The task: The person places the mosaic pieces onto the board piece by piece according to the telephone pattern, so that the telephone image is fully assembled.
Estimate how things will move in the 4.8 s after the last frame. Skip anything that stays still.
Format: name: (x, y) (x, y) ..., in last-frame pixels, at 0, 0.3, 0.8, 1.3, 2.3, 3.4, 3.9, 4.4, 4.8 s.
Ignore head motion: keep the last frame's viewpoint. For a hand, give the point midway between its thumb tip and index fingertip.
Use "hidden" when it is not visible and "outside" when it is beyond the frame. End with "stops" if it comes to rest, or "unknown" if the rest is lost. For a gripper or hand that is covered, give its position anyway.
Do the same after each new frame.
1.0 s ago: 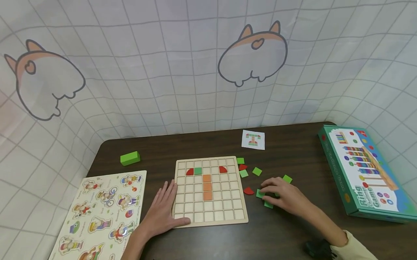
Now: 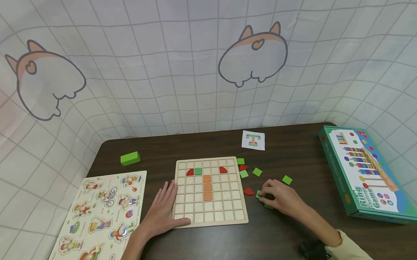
dark green square tile: (259, 194) (250, 187) (209, 172) stops
dark green square tile: (268, 207) (268, 207) (268, 207) (268, 207) (268, 207) (268, 207) (268, 205) (254, 201) (224, 179)
right hand: (256, 196) (247, 189) (208, 174) (205, 172) (247, 193) (264, 203) (265, 204) (252, 200) (224, 179)

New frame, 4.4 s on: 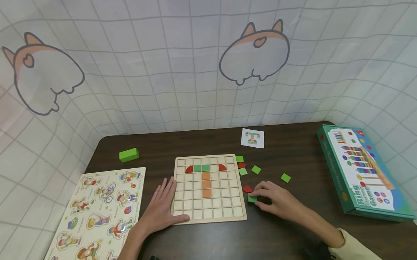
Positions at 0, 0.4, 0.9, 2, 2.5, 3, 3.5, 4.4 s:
dark green square tile: (253, 199) (223, 176) (214, 168) stops
light green square tile: (276, 189) (276, 189) (276, 189) (276, 189) (276, 189) (277, 190) (274, 188) (203, 176)
right hand: (250, 198) (223, 177) (214, 168) (271, 179) (273, 186) (273, 190) (271, 188) (203, 178)

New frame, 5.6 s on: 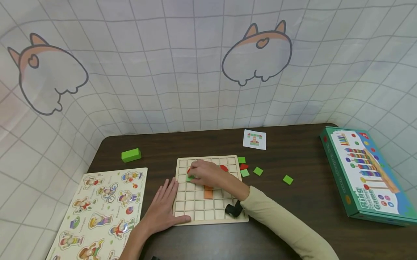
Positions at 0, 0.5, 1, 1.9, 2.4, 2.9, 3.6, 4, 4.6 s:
light green square tile: (244, 173) (244, 173) (244, 173) (244, 173) (245, 174) (246, 175) (226, 175) stops
right hand: (191, 178) (197, 177) (244, 170) (244, 175) (247, 179) (248, 179) (227, 176) (225, 177) (232, 170)

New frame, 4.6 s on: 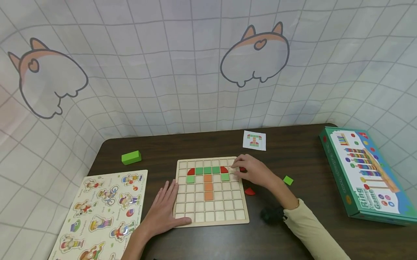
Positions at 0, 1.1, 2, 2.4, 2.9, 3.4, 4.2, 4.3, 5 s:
red quarter-circle tile: hidden (244, 170) (241, 165) (205, 186) (198, 197) stops
right hand: (231, 171) (243, 171) (236, 168) (204, 185) (197, 197) (199, 197) (226, 190) (235, 190) (250, 192)

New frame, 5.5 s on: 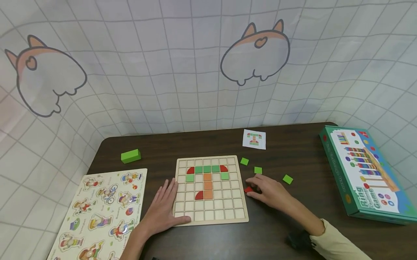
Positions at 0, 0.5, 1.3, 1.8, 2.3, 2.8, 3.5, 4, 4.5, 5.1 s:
red quarter-circle tile: (249, 189) (250, 188) (229, 182) (219, 193) stops
lime green square tile: (244, 161) (244, 161) (244, 161) (244, 161) (244, 161) (244, 161) (244, 161) (244, 161) (242, 158) (216, 175)
right hand: (245, 187) (246, 186) (226, 182) (215, 188) (214, 192) (215, 195) (240, 159) (242, 163) (240, 159) (215, 179)

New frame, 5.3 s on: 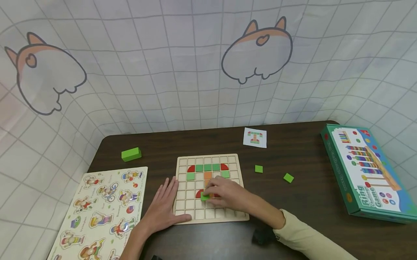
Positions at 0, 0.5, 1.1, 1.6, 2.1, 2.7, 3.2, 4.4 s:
lime green square tile: (205, 196) (200, 203) stops
lime green square tile: (259, 169) (259, 169) (259, 169) (259, 169) (259, 169) (259, 169) (254, 169) (208, 203)
right hand: (206, 196) (200, 204) (200, 204) (230, 179) (262, 169) (258, 167) (250, 170) (209, 202)

